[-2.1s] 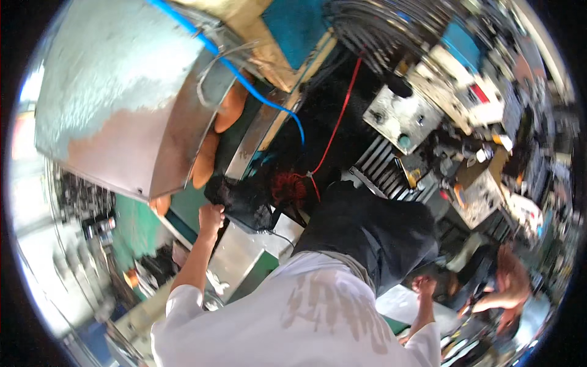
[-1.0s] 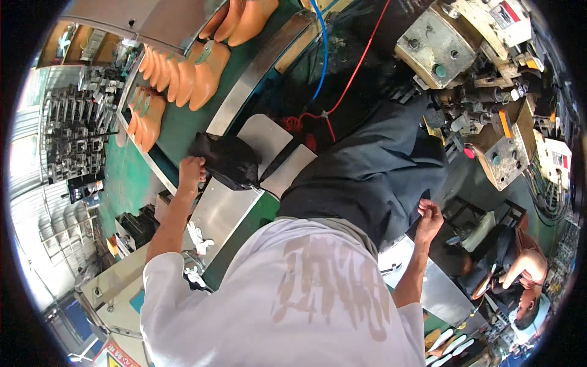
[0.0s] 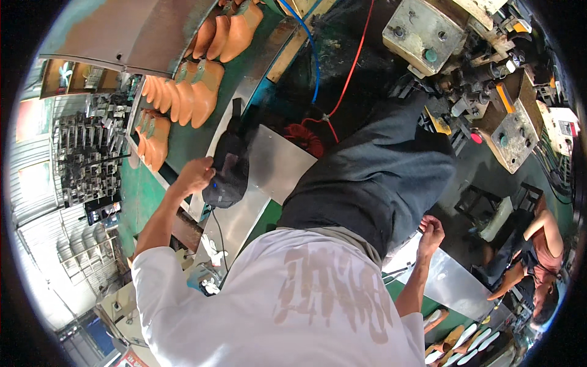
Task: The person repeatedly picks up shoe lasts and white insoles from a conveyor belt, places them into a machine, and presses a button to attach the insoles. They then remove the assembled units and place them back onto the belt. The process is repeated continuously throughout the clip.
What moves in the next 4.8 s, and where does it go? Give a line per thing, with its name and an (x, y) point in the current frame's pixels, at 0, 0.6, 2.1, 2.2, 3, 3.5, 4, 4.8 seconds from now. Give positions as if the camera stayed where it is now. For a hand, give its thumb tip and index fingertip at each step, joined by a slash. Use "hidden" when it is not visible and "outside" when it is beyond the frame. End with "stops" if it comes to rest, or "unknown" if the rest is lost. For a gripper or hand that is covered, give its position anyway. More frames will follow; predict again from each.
black pouch bag: (228, 171) (250, 175) (271, 179) (271, 179) hidden hidden hidden hidden
tan lasted shoe with white insole: hidden hidden (346, 320) (346, 320) (306, 284) (331, 293) (438, 290) (436, 216)
left hand: (211, 171)/(206, 169) (238, 176)/(233, 172) (310, 129)/(311, 126) (366, 153)/(371, 149) (384, 210)/(389, 210) (394, 233)/(397, 234) (453, 254)/(468, 248) (438, 171)/(451, 162)
right hand: (430, 224)/(426, 217) (425, 227)/(423, 218) (434, 262)/(436, 255) (429, 289)/(431, 282) (292, 288)/(316, 293) (314, 286)/(329, 303) (409, 268)/(423, 270) (438, 197)/(453, 185)

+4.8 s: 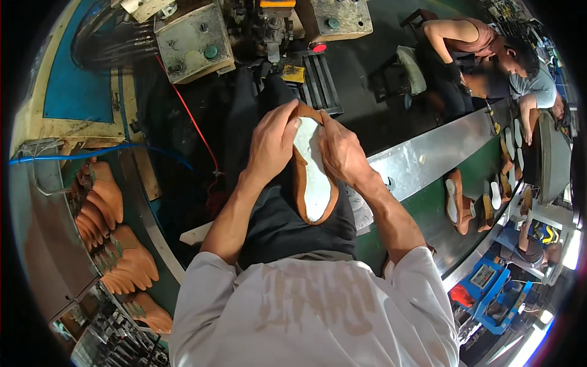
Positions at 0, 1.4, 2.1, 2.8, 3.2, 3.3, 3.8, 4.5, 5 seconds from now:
tan lasted shoe with white insole: (313, 166) (315, 141) outside outside outside stops
left hand: (294, 122)/(296, 102) (285, 97)/(288, 88) (249, 110)/(250, 100) (269, 82)/(268, 74) (279, 1)/outside outside (274, 3)/outside (274, 4)/outside (276, 8)/outside
right hand: (321, 136)/(321, 112) (324, 202)/(316, 173) outside (269, 14)/outside (289, 41)/(312, 0) (294, 60)/(315, 23) (281, 108)/(287, 95) (281, 112)/(287, 100) (287, 112)/(289, 104)

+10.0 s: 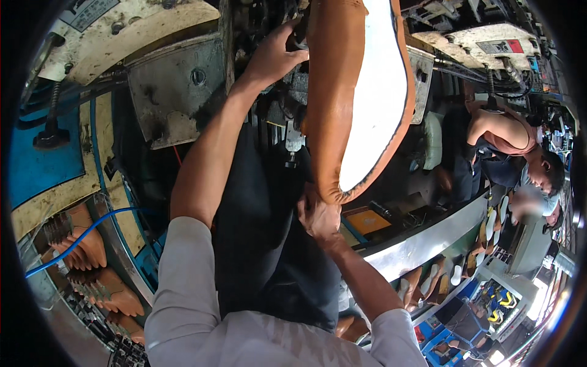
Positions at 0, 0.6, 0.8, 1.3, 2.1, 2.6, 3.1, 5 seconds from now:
tan lasted shoe with white insole: (359, 87) (349, 57) (342, 49) (288, 47) (364, 83) (364, 71) outside (491, 240)
left hand: (309, 55)/(302, 24) (337, 143)/(330, 121) (310, 156)/(308, 134) (241, 201)/(242, 189) (240, 192)/(239, 183) (243, 193)/(242, 184) (240, 194)/(239, 185) (329, 248)/(333, 244)
right hand: (302, 199)/(307, 186) (302, 151)/(361, 73) (294, 150)/(352, 72) (295, 124)/(306, 95) (311, 155)/(362, 88) (293, 131)/(320, 65) (276, 3)/outside (314, 337)/(324, 340)

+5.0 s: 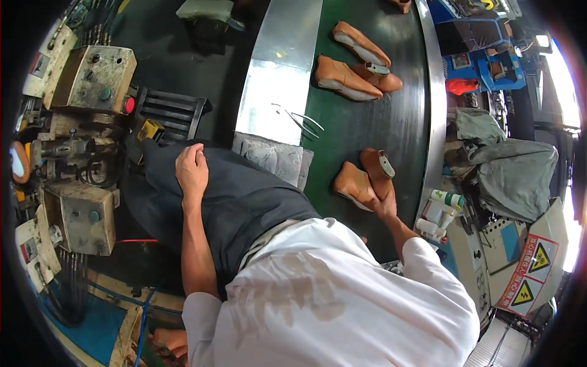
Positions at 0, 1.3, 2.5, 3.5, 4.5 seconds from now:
tan lasted shoe with white insole: (378, 174) (189, 197) (201, 191) (162, 149) (42, 155)
left hand: (199, 152)/(200, 146) (146, 199)/(137, 186) (159, 176)/(150, 166) (67, 191)/(68, 185) (141, 270)/(133, 256)
right hand: (372, 197)/(387, 186) (202, 208)/(207, 181) (170, 180)/(165, 156) (208, 174)/(177, 160) (66, 170)/(44, 173)

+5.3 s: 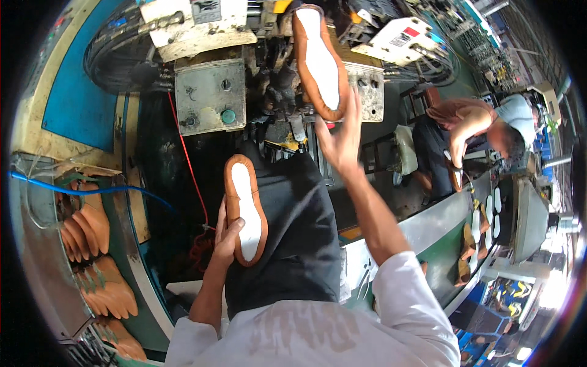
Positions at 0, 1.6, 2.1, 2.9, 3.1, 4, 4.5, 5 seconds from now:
tan lasted shoe with white insole: (245, 210) (241, 209) (251, 205) (143, 291) (123, 324) (125, 328) (117, 326) (110, 321)
tan lasted shoe with white insole: (320, 62) (317, 2) outside (317, 16) (317, 16) hidden hidden hidden
left hand: (242, 221)/(228, 194) (243, 221)/(223, 196) (251, 217)/(229, 195) (144, 298)/(129, 297) (144, 324)/(124, 330) (141, 341)/(125, 329) (132, 338)/(117, 326) (122, 332)/(110, 322)
right hand: (315, 121)/(343, 91) (302, 24)/(306, 3) (310, 17)/outside (307, 179)/(302, 168) (316, 169)/(313, 161) (299, 176)/(298, 174) (295, 164)/(291, 160) (299, 172)/(298, 168)

